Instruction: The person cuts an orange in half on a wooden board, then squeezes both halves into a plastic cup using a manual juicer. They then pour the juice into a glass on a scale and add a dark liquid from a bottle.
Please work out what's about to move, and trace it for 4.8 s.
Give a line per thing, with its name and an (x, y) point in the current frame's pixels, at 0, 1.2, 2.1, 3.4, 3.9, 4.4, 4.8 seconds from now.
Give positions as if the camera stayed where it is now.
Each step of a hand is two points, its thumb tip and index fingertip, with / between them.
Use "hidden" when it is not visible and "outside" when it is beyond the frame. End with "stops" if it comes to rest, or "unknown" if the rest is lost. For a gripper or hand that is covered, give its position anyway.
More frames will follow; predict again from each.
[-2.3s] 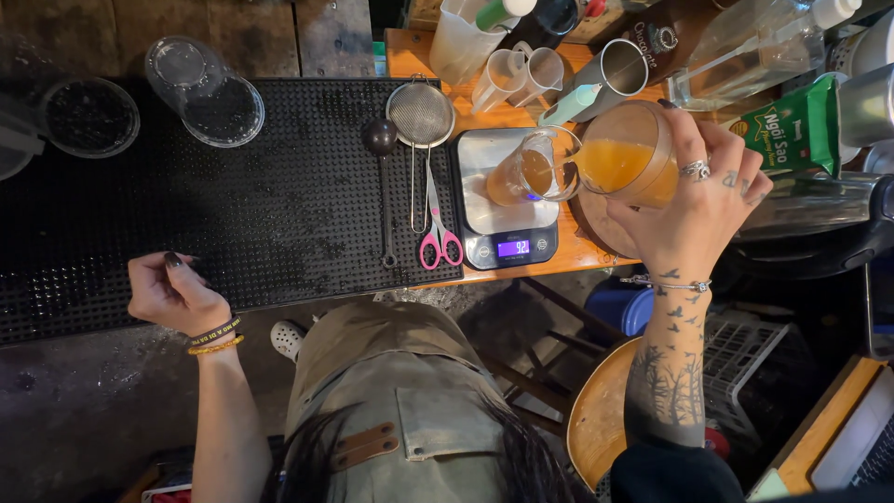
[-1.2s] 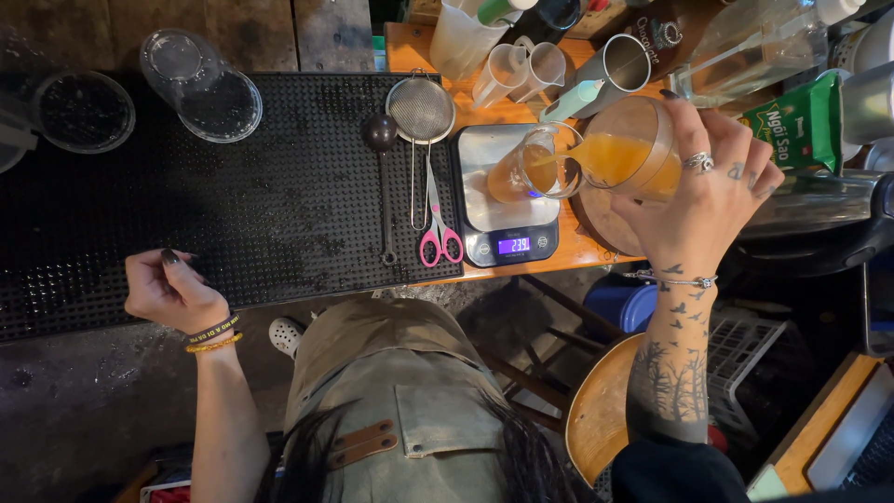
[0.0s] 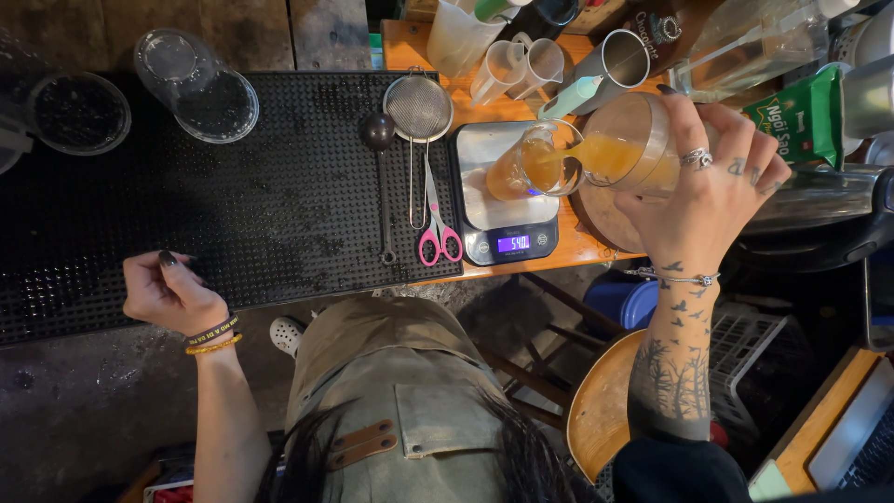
clear plastic cup: (631, 144) (635, 142) (647, 141) (229, 164) stops
clear plastic bottle of dark liquid: hidden hidden hidden outside (821, 128) (674, 320) (574, 344)
black bottle cap: hidden hidden hidden outside outside (783, 312) (793, 290)
left hand: (161, 258)/(179, 261) (164, 259)/(180, 261) (171, 265)/(186, 261) (215, 293)/(219, 283) (643, 277)/(634, 248) (650, 357)/(653, 306) (575, 414)/(586, 360)
right hand: (631, 196)/(669, 98) (635, 176)/(654, 98) (598, 148)/(700, 73) outside (879, 103)/outside (757, 346)/(762, 291) (813, 304)/(751, 287)

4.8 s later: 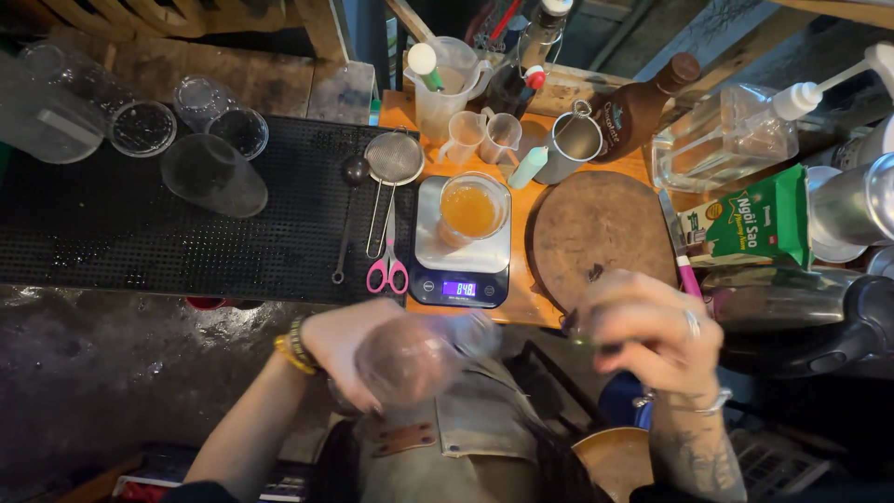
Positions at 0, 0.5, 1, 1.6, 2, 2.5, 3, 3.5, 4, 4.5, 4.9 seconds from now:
clear plastic bottle of dark liquid: (408, 359) (355, 292) (365, 250) (385, 229) (390, 227) (393, 227) (392, 226) (394, 219) (396, 233) (458, 344) (480, 357)
black bottle cap: (601, 340) (604, 290) (605, 263) (602, 263) (601, 262) (602, 262) (603, 262) (602, 262) (604, 257) (540, 327) (572, 345)
left hand: (374, 417)/(429, 384) (363, 357)/(370, 313) (372, 307)/(360, 254) (392, 279)/(356, 234) (402, 276)/(355, 234) (403, 273)/(353, 235) (402, 273)/(352, 234) (396, 274)/(375, 234) (388, 294)/(384, 249) (432, 389)/(440, 347) (449, 401)/(464, 364)
right hand: (601, 350)/(576, 335) (503, 336)/(510, 313) (620, 267)/(599, 258) (626, 266)/(600, 257) (625, 266)/(599, 256) (626, 265)/(600, 255) (625, 265)/(600, 255) (626, 266)/(601, 256) (618, 263)/(604, 253) (534, 350)/(541, 314) (575, 369)/(571, 332)

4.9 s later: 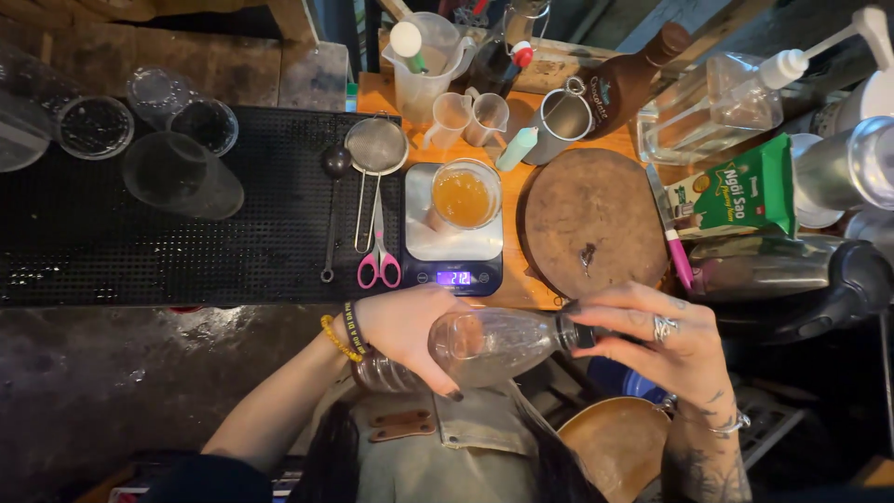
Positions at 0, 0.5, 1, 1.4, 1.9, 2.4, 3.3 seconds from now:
clear plastic cup: (182, 176) (182, 176) (182, 176) (182, 176) (182, 176) (182, 176) (150, 185)
clear plastic bottle of dark liquid: (482, 347) (521, 350) (569, 369) (691, 336) (718, 114) (671, 90) hidden
black bottle cap: (578, 330) (617, 334) (672, 374) (793, 338) (831, 65) (736, 35) hidden
left hand: (455, 394)/(466, 354) (491, 392)/(495, 354) (533, 407)/(541, 363) (648, 390)/(666, 284) (397, 307)/(388, 275) (341, 305)/(327, 281) outside/(99, 502)
right hand: (582, 354)/(577, 317) (640, 335)/(611, 326) (667, 386)/(676, 363) (793, 326)/(799, 329) (812, 56)/(842, 71) (731, 61)/(751, 70) (129, 230)/(132, 162)

